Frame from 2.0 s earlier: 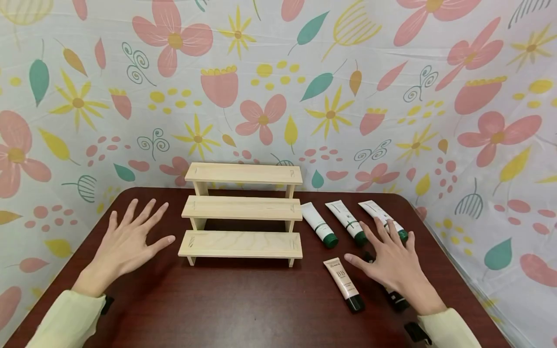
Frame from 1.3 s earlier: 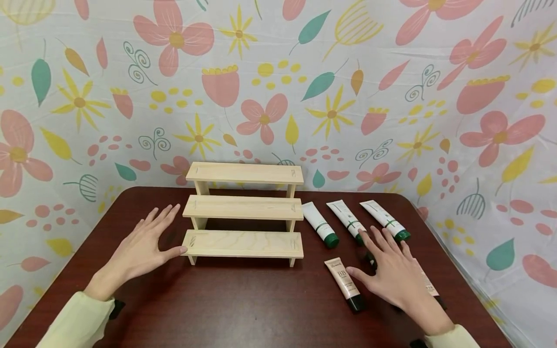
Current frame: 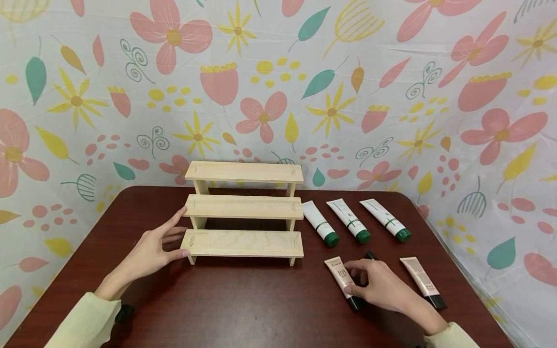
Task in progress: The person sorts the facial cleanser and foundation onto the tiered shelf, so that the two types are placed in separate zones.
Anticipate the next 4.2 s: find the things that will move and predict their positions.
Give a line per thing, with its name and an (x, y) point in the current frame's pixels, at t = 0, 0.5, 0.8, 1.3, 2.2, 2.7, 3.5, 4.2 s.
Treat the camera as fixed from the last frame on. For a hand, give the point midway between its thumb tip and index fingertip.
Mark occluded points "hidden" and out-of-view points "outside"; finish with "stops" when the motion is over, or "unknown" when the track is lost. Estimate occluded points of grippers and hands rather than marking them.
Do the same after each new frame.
beige BB cream tube with black cap: (345, 282) (344, 282) (344, 281) (344, 281) (343, 284) (333, 272) (316, 238) (294, 209)
right hand: (351, 277) (351, 278) (351, 279) (351, 281) (349, 283) (342, 270) (327, 237) (305, 210)

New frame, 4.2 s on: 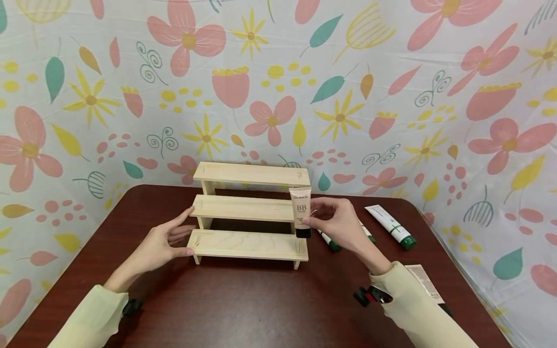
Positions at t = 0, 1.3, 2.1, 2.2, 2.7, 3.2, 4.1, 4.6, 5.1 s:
beige BB cream tube with black cap: (301, 212) (230, 153) (217, 151) stops
right hand: (312, 213) (241, 153) (229, 151) (228, 151) (228, 151) (228, 152) (254, 171) (284, 200) (311, 223)

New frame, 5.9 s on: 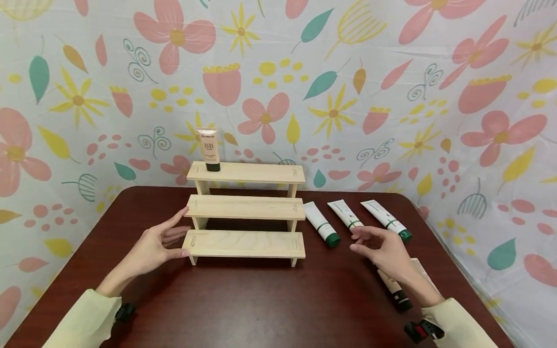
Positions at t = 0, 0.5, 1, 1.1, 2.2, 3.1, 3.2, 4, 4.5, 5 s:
slim black and beige foundation tube: (389, 281) (389, 281) (389, 281) (389, 281) (385, 280) (382, 282) (382, 282) (369, 266) (344, 240) (328, 219)
right hand: (359, 239) (378, 249) (391, 259) (392, 261) (391, 271) (387, 279) (387, 280) (376, 262) (352, 237) (337, 216)

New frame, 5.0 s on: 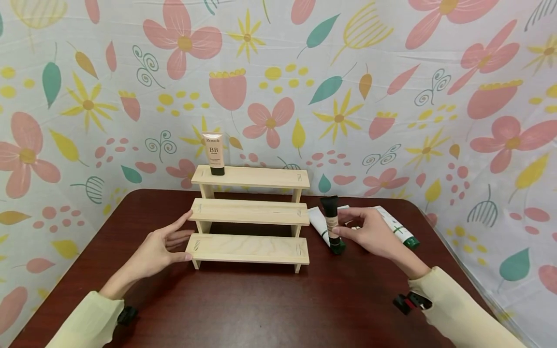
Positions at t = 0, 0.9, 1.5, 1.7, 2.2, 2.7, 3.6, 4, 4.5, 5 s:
slim black and beige foundation tube: (332, 224) (293, 180) (262, 156) (255, 155) (251, 153) stops
right hand: (342, 221) (303, 182) (271, 158) (263, 156) (260, 152) (255, 153) (271, 161) (302, 183) (339, 208) (368, 237)

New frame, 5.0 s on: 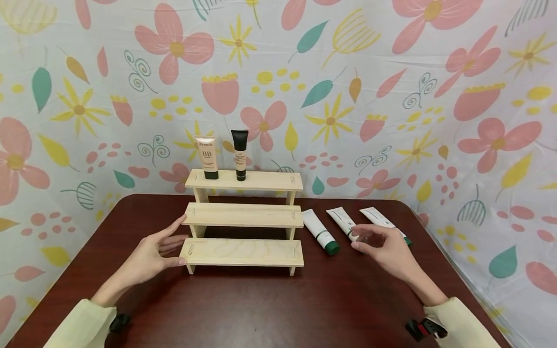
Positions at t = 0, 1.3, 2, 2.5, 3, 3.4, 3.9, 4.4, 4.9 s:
glossy pinkish foundation tube with black cap: (423, 290) (423, 290) (424, 291) (422, 291) (421, 291) (420, 291) (419, 292) (418, 293) (408, 285)
right hand: (360, 237) (425, 276) (434, 284) (430, 286) (429, 288) (429, 287) (428, 288) (426, 291) (415, 285)

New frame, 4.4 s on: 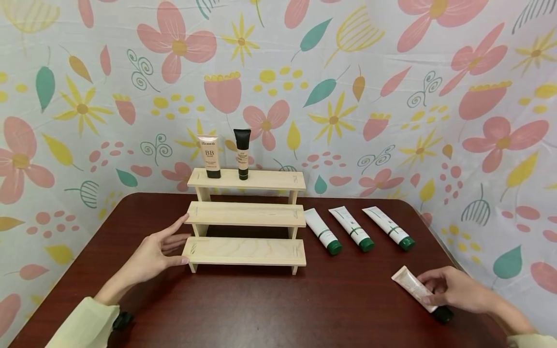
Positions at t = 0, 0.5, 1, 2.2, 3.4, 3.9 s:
glossy pinkish foundation tube with black cap: (421, 294) (411, 286) (386, 262) (347, 223) (298, 162) (279, 158)
right hand: (429, 291) (418, 285) (394, 260) (357, 225) (309, 161) (290, 157)

